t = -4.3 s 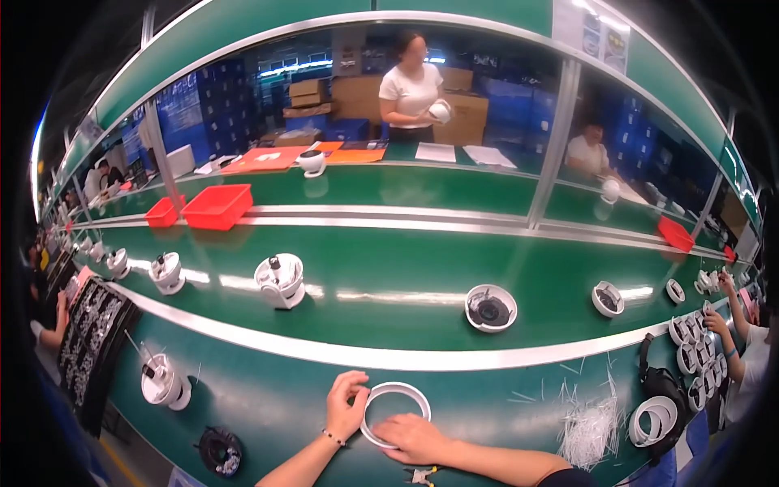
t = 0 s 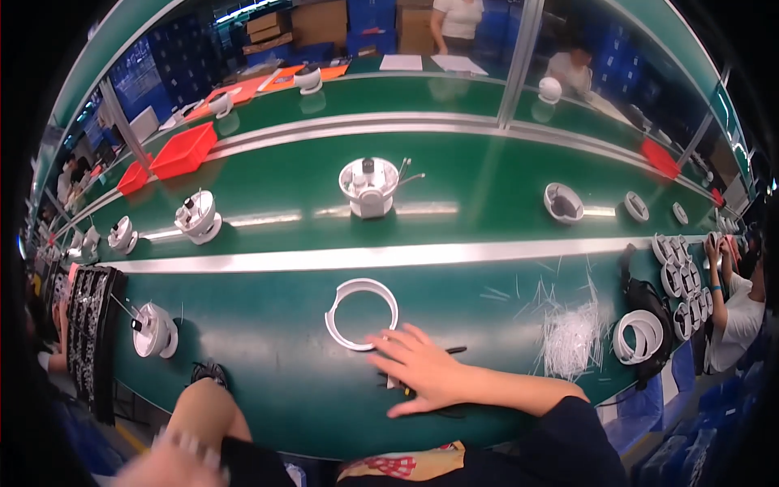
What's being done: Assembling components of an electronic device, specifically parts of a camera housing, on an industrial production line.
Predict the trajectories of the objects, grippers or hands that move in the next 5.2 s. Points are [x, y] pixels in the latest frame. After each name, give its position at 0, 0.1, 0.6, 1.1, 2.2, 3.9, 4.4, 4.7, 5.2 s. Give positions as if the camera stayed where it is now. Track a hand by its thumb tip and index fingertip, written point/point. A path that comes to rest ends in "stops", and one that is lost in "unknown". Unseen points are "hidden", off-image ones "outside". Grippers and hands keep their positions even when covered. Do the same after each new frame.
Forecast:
black and yellow cutters: [399, 382] [399, 382] [459, 345] [458, 198] [536, 197] [457, 342] [457, 342] [457, 342] [454, 349]
left hand: [253, 479]/[227, 477] [305, 295]/[280, 260] [411, 169]/[424, 155] [436, 169]/[434, 168] [479, 139]/[481, 134] unknown
right hand: [409, 402]/[395, 350] [433, 419]/[416, 360] [491, 367]/[478, 333] [463, 222]/[477, 198] [546, 229]/[556, 200] unknown

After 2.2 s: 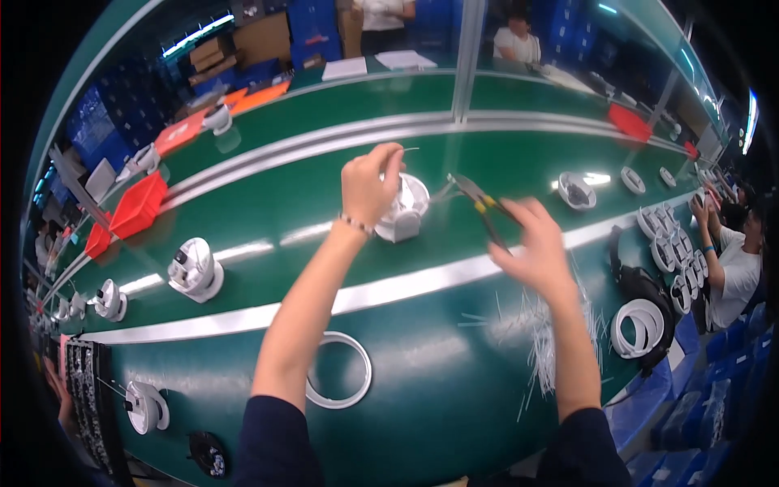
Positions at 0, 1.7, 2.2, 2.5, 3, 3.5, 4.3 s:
black and yellow cutters: [482, 203] [432, 368] [432, 368] [432, 368] [430, 375] [346, 337] [350, 295]

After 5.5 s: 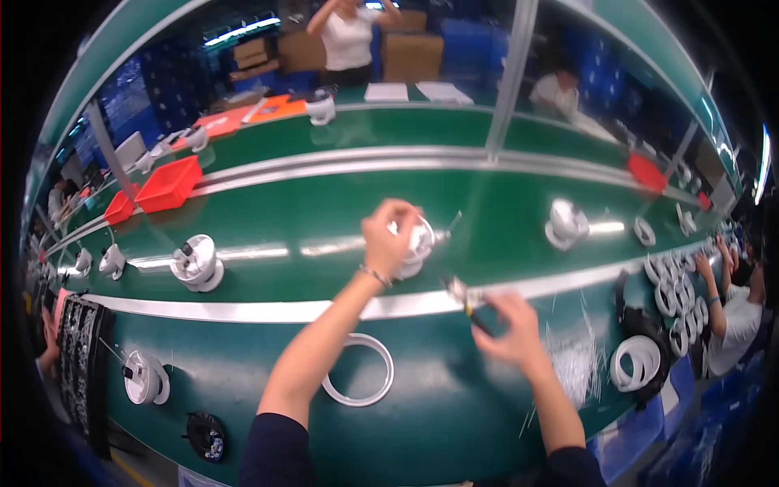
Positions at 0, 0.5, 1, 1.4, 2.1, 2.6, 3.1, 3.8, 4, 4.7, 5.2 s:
black and yellow cutters: [471, 304] [417, 428] [511, 380] [465, 398] [339, 159] [328, 56] [326, 45] [337, 49] [382, 197] [455, 322] [451, 318]
left hand: [423, 215]/[421, 215] [433, 376]/[442, 361] [408, 434]/[418, 428] [410, 425]/[419, 421] [334, 182]/[318, 166] [316, 67]/[334, 80] [310, 52]/[329, 65] [319, 52]/[345, 65] [357, 228]/[362, 204] [409, 434]/[405, 430] [403, 432]/[403, 427]
right hand: [479, 330]/[486, 299] [435, 461]/[430, 432] [532, 411]/[496, 398] [477, 433]/[439, 414] [310, 179]/[303, 181] [299, 81]/[294, 79] [295, 62]/[291, 61] [317, 70]/[321, 71] [345, 217]/[339, 206] [421, 381]/[426, 352] [420, 377]/[432, 345]

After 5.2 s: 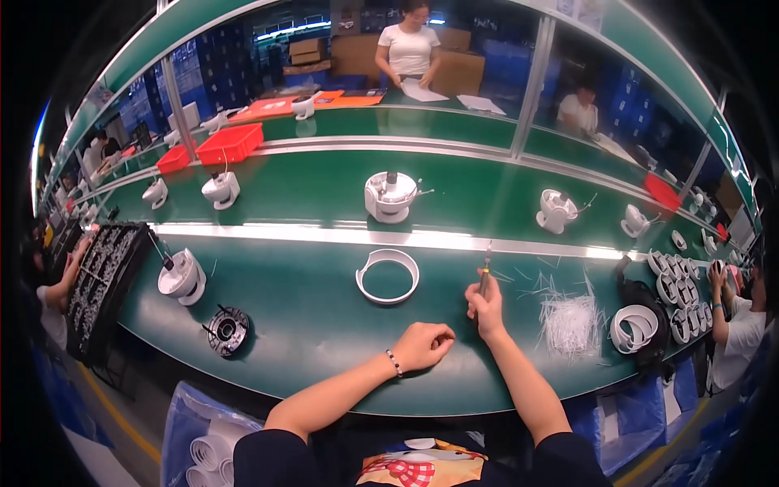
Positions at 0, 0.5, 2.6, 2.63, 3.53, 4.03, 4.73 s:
black and yellow cutters: [484, 275] [480, 270] [581, 187] [596, 186] [465, 234] stops
left hand: [451, 342]/[451, 338] [448, 337]/[450, 332] [489, 163]/[489, 167] [501, 176]/[501, 179] [409, 306]/[409, 285] [332, 286]/[336, 274] [318, 283]/[312, 272]
right hand: [469, 292]/[478, 270] [466, 287]/[473, 268] [552, 200]/[566, 186] [571, 195]/[587, 182] [459, 237]/[456, 225] stops

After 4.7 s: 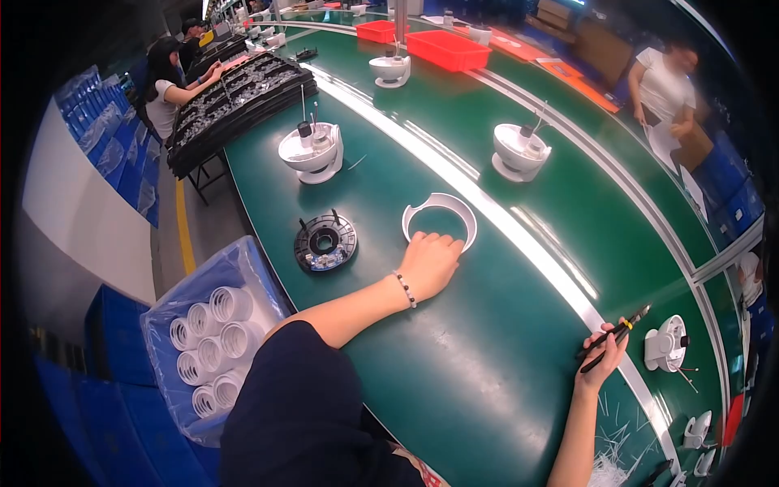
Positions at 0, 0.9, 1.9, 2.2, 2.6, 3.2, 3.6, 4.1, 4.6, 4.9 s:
white plastic ring: [439, 224] [419, 207] [554, 265] [559, 263] [551, 258] [542, 256] [541, 235] [473, 157] [516, 168] [516, 168]
black and yellow cutters: [618, 331] [485, 336] [485, 336] [485, 336] [485, 336] [485, 336] [485, 336] [458, 324] [537, 377] [559, 284]
black round module with circuit board: [325, 242] [353, 217] [540, 263] [537, 256] [543, 259] [536, 258] [537, 235] [472, 156] [515, 170] [515, 170]
white camera housing with wires: [520, 151] [520, 151] [520, 151] [520, 151] [520, 151] [520, 151] [520, 151] [520, 151] [552, 184] [499, 233]
left hand: [454, 264]/[457, 250] [340, 210]/[343, 199] [524, 217]/[553, 245] [526, 222]/[549, 242] [519, 214]/[552, 244] [519, 208]/[549, 247] [515, 202]/[542, 222] [460, 132]/[457, 131] [543, 188]/[545, 181] [486, 227]/[497, 222]
right hand: [609, 333]/[621, 315] [412, 242]/[452, 185] [510, 298]/[585, 252] [521, 292]/[576, 244] [505, 289]/[573, 243] [497, 294]/[567, 237] [490, 269]/[568, 225] [440, 372]/[481, 322] [507, 385]/[547, 358] [562, 322]/[576, 267]

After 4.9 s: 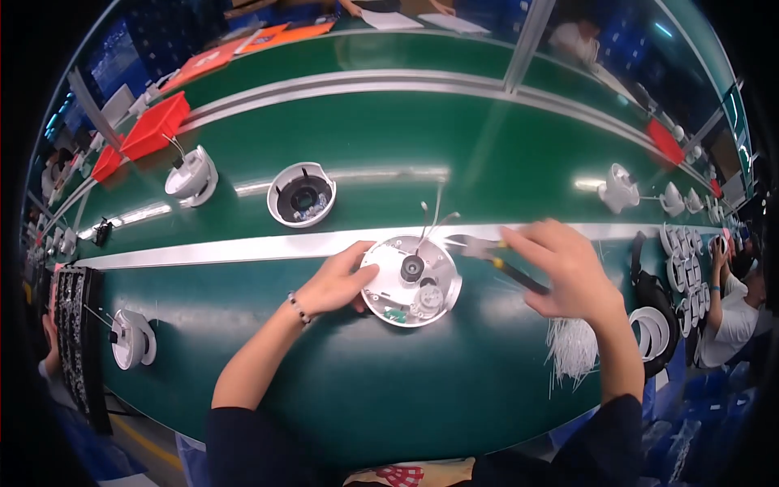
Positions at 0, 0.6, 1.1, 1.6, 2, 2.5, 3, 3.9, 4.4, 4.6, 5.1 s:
black and yellow cutters: [499, 256] [456, 266] [445, 264] [457, 272] [460, 413] [403, 415] [383, 407] [400, 339] [319, 257] [306, 259] [353, 238]
white camera housing with wires: [410, 280] [408, 295] [406, 289] [400, 289] [392, 297] [361, 311] [158, 208] stops
white camera housing with wires: [191, 178] [191, 178] [191, 178] [191, 178] [191, 178] [191, 178] [191, 178] [283, 245] [313, 296] stops
thin white cable tie tail: hidden hidden hidden hidden hidden hidden hidden hidden hidden [254, 269] [201, 243]
left hand: [376, 264]/[378, 245] [411, 261]/[412, 253] [408, 248]/[409, 244] [405, 241]/[405, 239] [472, 227]/[507, 194] [360, 309]/[365, 276] [162, 206]/[168, 205] [268, 260]/[268, 241] [247, 285]/[241, 255] [252, 275]/[251, 261] [193, 259]/[191, 257]
right hand: [534, 286]/[509, 234] [501, 280]/[478, 241] [488, 281]/[461, 240] [501, 296]/[474, 253] [509, 419]/[468, 379] [427, 430]/[399, 397] [409, 425]/[380, 390] [411, 379]/[400, 321] [353, 280]/[313, 235] [339, 271]/[301, 240] [374, 279]/[335, 225]

